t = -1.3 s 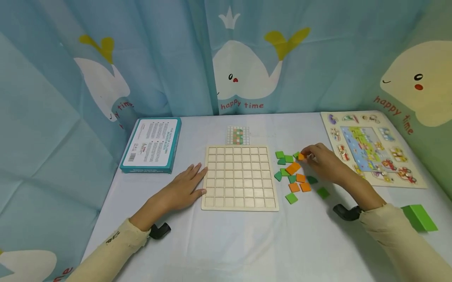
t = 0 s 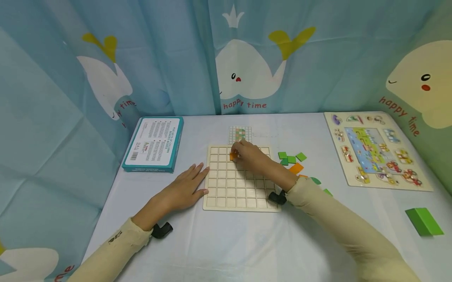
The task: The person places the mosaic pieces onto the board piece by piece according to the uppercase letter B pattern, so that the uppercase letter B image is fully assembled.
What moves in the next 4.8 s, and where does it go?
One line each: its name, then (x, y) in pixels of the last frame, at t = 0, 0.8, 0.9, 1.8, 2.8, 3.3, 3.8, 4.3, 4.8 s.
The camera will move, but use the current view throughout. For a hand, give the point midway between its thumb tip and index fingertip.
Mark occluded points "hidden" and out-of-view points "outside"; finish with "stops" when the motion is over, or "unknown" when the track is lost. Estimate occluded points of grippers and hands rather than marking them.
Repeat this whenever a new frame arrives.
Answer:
light green square tile: (301, 157) (301, 157) (301, 156) (302, 153) (268, 148) (244, 155) (239, 158) stops
right hand: (242, 158) (267, 155) (278, 153) (312, 154) (278, 148) (254, 156) (250, 160) (269, 152) (292, 164)

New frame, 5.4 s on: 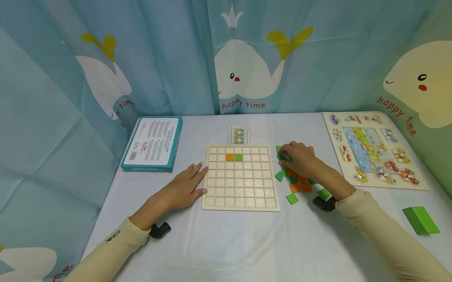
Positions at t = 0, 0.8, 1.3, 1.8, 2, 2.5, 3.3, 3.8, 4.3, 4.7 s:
dark green quarter-circle tile: (281, 157) (280, 153) (259, 154) (248, 156) stops
light green square tile: (279, 149) (280, 149) (280, 149) (280, 149) (280, 149) (278, 148) (275, 147) (275, 149) (264, 146) (243, 157)
right hand: (288, 159) (289, 154) (269, 155) (256, 158) (255, 157) (274, 149) (285, 147) (285, 148) (275, 147) (253, 157)

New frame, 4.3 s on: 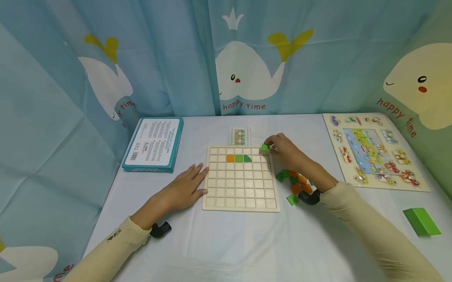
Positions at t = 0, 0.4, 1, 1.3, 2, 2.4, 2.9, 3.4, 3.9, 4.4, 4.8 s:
light green square tile: (265, 147) (243, 157) (230, 165) stops
orange square tile: (298, 168) (298, 168) (298, 168) (298, 168) (299, 167) (299, 167) (299, 162) (294, 161) (265, 162) (248, 166) (247, 166)
right hand: (276, 148) (253, 157) (240, 169) (240, 170) (300, 162) (307, 170) (307, 163) (302, 162) (274, 163) (258, 168) (259, 169)

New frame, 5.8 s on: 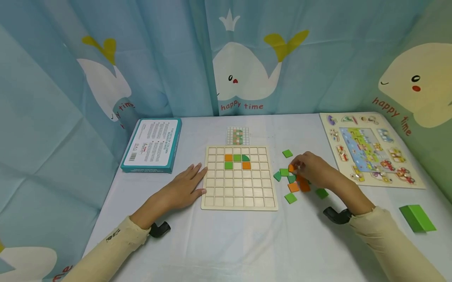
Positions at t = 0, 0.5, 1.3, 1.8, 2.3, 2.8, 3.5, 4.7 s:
orange square tile: (292, 168) (293, 163) (273, 159) (240, 169) (229, 173) stops
right hand: (302, 170) (302, 164) (283, 159) (250, 170) (239, 176) (241, 176) (297, 155) (289, 156)

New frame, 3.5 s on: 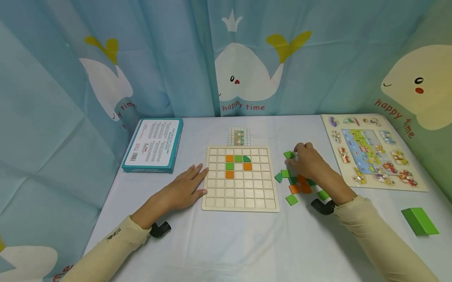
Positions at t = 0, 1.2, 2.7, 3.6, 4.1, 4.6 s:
light green square tile: (289, 154) (281, 157) (239, 175) stops
right hand: (299, 157) (290, 157) (250, 179) (286, 178) stops

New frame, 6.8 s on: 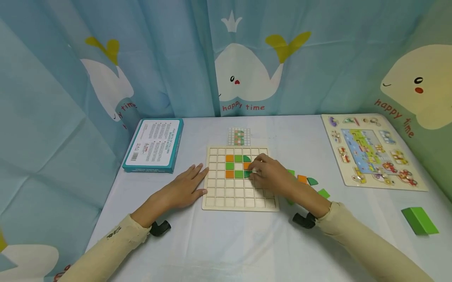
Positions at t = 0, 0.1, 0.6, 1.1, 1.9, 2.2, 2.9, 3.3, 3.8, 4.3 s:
light green square tile: (291, 172) (291, 172) (289, 173) (287, 168) (270, 164) (247, 174) (230, 183) stops
right hand: (259, 174) (268, 170) (298, 172) (295, 169) (280, 166) (258, 176) (239, 186) (239, 187) (274, 178) (309, 181)

